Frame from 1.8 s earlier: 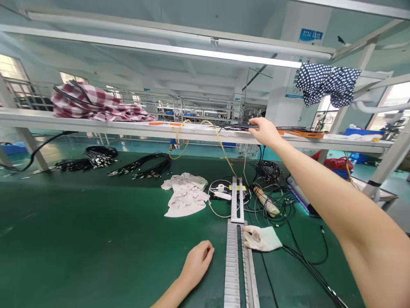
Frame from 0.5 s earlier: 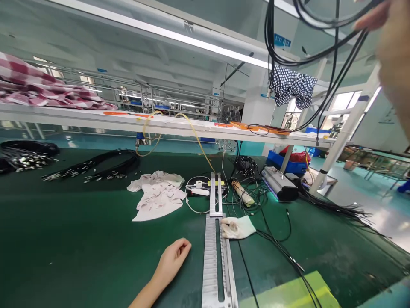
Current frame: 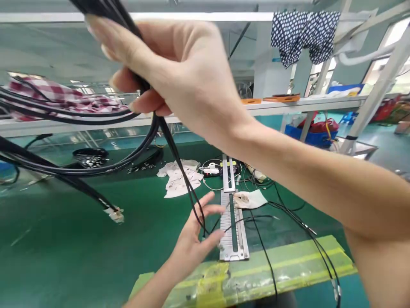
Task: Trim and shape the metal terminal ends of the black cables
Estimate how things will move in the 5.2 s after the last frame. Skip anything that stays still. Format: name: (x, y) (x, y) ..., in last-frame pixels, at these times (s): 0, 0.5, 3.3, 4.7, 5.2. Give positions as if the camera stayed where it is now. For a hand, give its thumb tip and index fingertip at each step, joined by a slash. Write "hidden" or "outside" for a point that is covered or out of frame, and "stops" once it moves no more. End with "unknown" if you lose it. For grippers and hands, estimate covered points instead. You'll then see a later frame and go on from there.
black cable bundle: (90, 120) (61, 144) (97, 273) (32, 234) (78, 243)
pair of black cables: (189, 187) (189, 221) (181, 235) (163, 239) (160, 259)
left hand: (219, 229)/(212, 198) (195, 220)/(201, 225) (153, 234)/(152, 239) (95, 221)/(88, 221) (133, 222)/(146, 220)
right hand: (242, 28)/(104, 59) (115, 156)/(106, 157) unknown

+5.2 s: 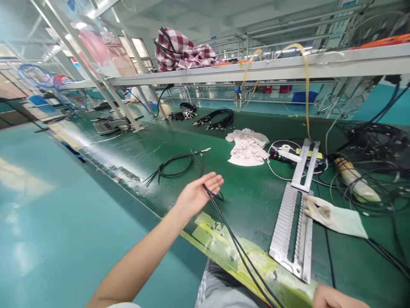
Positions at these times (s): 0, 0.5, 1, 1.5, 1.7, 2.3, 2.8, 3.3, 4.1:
pair of black cables: (221, 214) (238, 214) (253, 213) (258, 218) (265, 226) (265, 222) (259, 220) (259, 219) (255, 216)

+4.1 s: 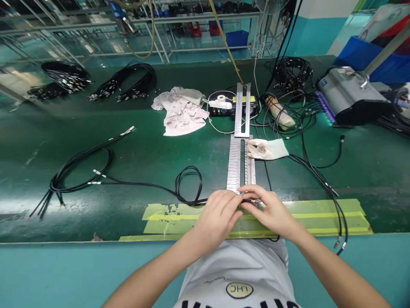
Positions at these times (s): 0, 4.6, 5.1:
right hand: (245, 204)/(239, 190) outside unknown

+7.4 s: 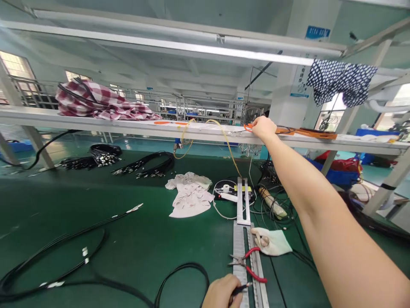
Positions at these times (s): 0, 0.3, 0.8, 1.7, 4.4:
pair of black cables: (183, 284) (186, 291) outside outside (132, 306)
red-handled pliers: (248, 264) (248, 264) (248, 264) (248, 264) (240, 270)
left hand: (238, 300)/(239, 297) (241, 291)/(244, 297) outside outside outside
right hand: (254, 126)/(253, 123) (251, 172)/(246, 171) (266, 286)/(257, 284) outside (241, 281)/(245, 267)

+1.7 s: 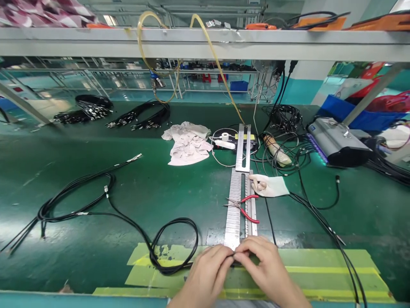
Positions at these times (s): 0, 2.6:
pair of black cables: (174, 246) (131, 232)
red-handled pliers: (242, 206) (232, 209)
left hand: (229, 260)/(235, 262) (118, 261)/(130, 245)
right hand: (236, 256)/(237, 258) (231, 217)/(237, 206)

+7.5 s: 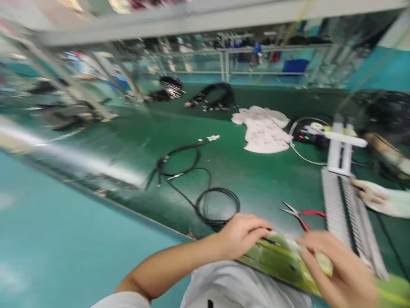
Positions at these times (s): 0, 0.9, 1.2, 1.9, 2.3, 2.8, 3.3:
pair of black cables: (218, 208) (228, 206) (229, 206) (231, 208) (234, 208) (233, 209) (227, 210)
red-handled pliers: (302, 216) (302, 216) (302, 216) (302, 216) (302, 216) (305, 228) (293, 226)
left hand: (271, 236)/(275, 237) (271, 235)/(276, 237) (270, 235)/(276, 235) (276, 232)/(276, 241) (276, 229)/(277, 234) (274, 230)/(277, 233) (278, 235)/(276, 238)

